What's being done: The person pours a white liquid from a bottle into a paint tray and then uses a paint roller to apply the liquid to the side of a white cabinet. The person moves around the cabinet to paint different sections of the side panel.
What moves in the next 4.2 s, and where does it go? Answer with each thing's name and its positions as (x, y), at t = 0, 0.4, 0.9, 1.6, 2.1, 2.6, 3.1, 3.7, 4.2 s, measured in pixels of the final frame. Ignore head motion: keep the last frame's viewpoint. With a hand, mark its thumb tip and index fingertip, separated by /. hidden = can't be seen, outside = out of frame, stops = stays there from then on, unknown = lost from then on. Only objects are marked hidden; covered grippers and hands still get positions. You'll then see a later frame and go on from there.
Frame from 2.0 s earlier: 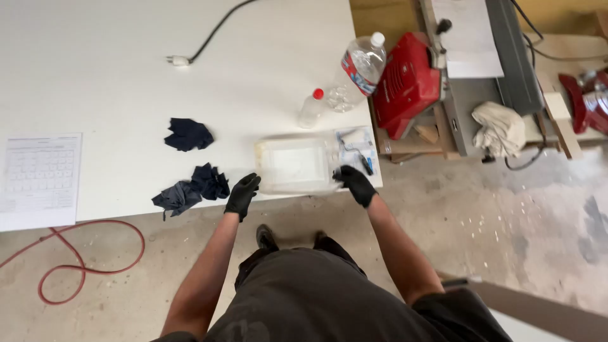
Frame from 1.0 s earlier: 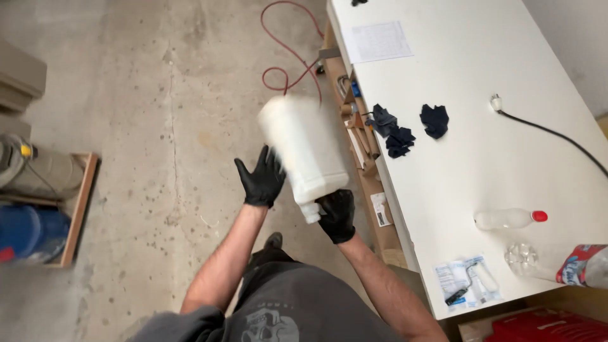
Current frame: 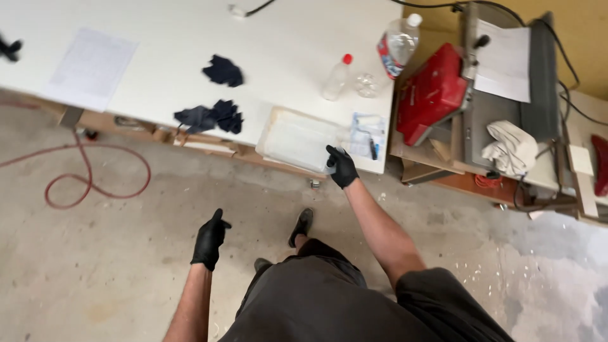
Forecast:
translucent plastic jug paint tray: (299, 142) (312, 133) stops
small plastic bottle of white liquid: (336, 80) (336, 80) (355, 82) (335, 187) (356, 187) (367, 194) (379, 205) (437, 218) (429, 214)
red bottle cap: (348, 59) (348, 59) (391, 62) (369, 170) (400, 173) (409, 181) (417, 189) (504, 232) (495, 218)
left hand: (222, 212)/(230, 225) (274, 150)/(266, 149) (275, 146)/(266, 143) (273, 138)/(273, 135) (279, 146)/(277, 141) (277, 146)/(273, 142) (277, 146)/(274, 142) (278, 149)/(277, 144) (291, 157)/(291, 153)
right hand: (327, 146)/(333, 154) (339, 127)/(358, 118) (348, 67)/(362, 78) (323, 187)/(340, 182) (345, 182)/(367, 181) (352, 192)/(379, 188) (367, 206)/(386, 195) (421, 210)/(444, 212) (426, 214)/(445, 214)

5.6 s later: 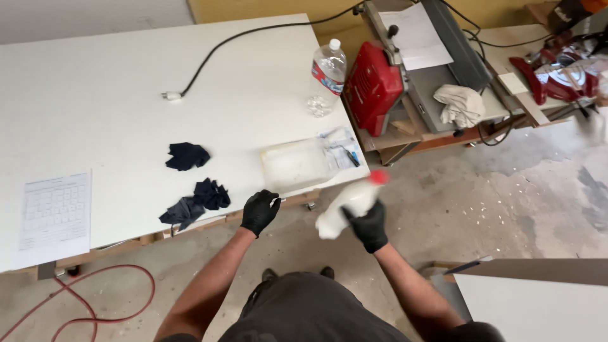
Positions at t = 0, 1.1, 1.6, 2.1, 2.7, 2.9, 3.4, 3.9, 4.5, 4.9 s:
small plastic bottle of white liquid: (349, 206) (335, 132) (297, 132) (369, 163) (353, 202) (372, 191) (301, 203) (302, 195) (321, 182) (323, 178)
red bottle cap: (378, 178) (378, 110) (337, 117) (423, 159) (374, 183) (416, 174) (316, 185) (319, 175) (343, 156) (347, 151)
left hand: (278, 198)/(276, 194) outside unknown
right hand: (351, 203)/(370, 190) (327, 131)/(342, 122) (291, 130)/(309, 127) (349, 160)/(370, 159) (357, 200)/(374, 187) (359, 197)/(374, 183) (318, 187)/(321, 191) (307, 171)/(327, 178) (339, 165)/(344, 152) (351, 163)/(335, 146)

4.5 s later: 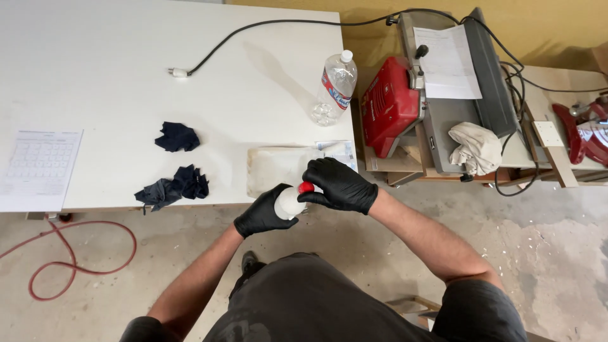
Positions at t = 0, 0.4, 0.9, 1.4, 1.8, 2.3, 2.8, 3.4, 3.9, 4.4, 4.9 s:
small plastic bottle of white liquid: (288, 204) (290, 200) (288, 199) (289, 202) (290, 201) (270, 211) (263, 205) (265, 193) stops
red bottle cap: (306, 188) (308, 185) (304, 182) (309, 186) (338, 158) (346, 157) (341, 155) (344, 176) (341, 191) stops
left hand: (296, 223)/(294, 191) (298, 219)/(296, 189) (295, 219)/(293, 189) (295, 221)/(296, 192) (296, 221)/(298, 192) (284, 230)/(273, 201) (277, 219)/(260, 199) (278, 208)/(258, 197) stops
right hand: (298, 197)/(308, 184) (310, 199)/(296, 177) (304, 196)/(292, 172) (312, 188)/(302, 189) (336, 165)/(333, 153) (340, 156)/(345, 154) (338, 158)/(341, 151) (342, 179)/(347, 169) (336, 194)/(342, 187) stops

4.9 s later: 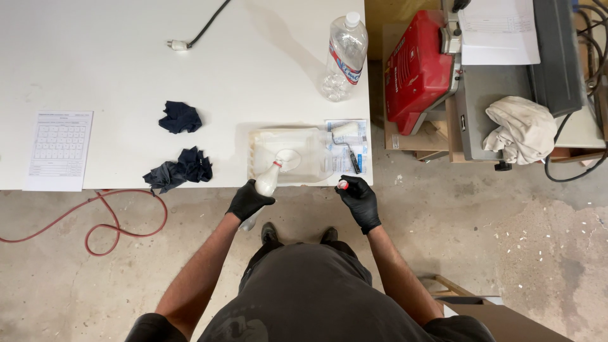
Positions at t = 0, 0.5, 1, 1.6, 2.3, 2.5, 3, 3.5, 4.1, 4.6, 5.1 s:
small plastic bottle of white liquid: (266, 183) (267, 183) (266, 184) (266, 184) (256, 181) (264, 196) (285, 212) (287, 217) (277, 218) (253, 201) (235, 192)
red bottle cap: (343, 184) (343, 186) (341, 185) (340, 186) (334, 193) (318, 201) (292, 204) (293, 211) (269, 215) (237, 200) (233, 182)
left hand: (279, 201)/(259, 187) (280, 203)/(260, 189) (280, 203)/(260, 189) (278, 203)/(259, 189) (272, 194)/(252, 177) (276, 207)/(259, 186) (288, 226)/(282, 200) (286, 233)/(284, 206) (268, 246)/(280, 212) (240, 233)/(256, 203) (221, 221)/(241, 193)
right hand: (338, 188)/(344, 176) (337, 189)/(344, 177) (337, 188)/(343, 176) (336, 189)/(342, 177) (331, 196)/(336, 183) (316, 207)/(319, 190) (298, 208)/(292, 197) (295, 217)/(296, 208) (288, 216)/(276, 218) (245, 201)/(247, 191) (240, 183)/(250, 180)

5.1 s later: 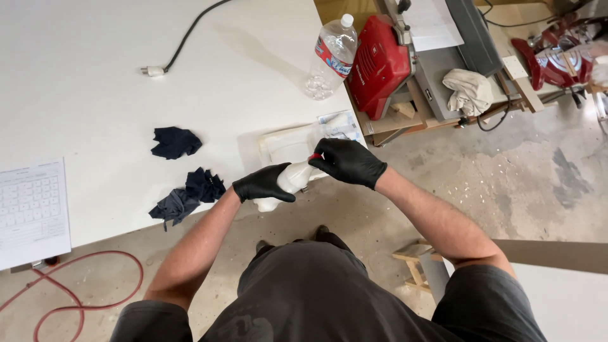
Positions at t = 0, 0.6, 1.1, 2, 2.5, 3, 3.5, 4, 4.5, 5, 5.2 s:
small plastic bottle of white liquid: (291, 181) (301, 126) (295, 99) (297, 106) stops
red bottle cap: (314, 158) (319, 107) (301, 81) (304, 89) stops
small paint roller: (339, 126) (339, 126) (343, 131) (325, 144) (293, 153) (290, 151) (292, 158) (291, 150) (292, 156) (289, 150) (291, 156)
left hand: (297, 204)/(300, 178) (309, 140)/(300, 115) (311, 106)/(298, 86) (253, 142)/(248, 135) (259, 153)/(253, 140) stops
right hand: (314, 160)/(320, 156) (347, 105)/(346, 126) (347, 144)/(351, 140) (330, 163)/(328, 146) (294, 167)/(292, 155) stops

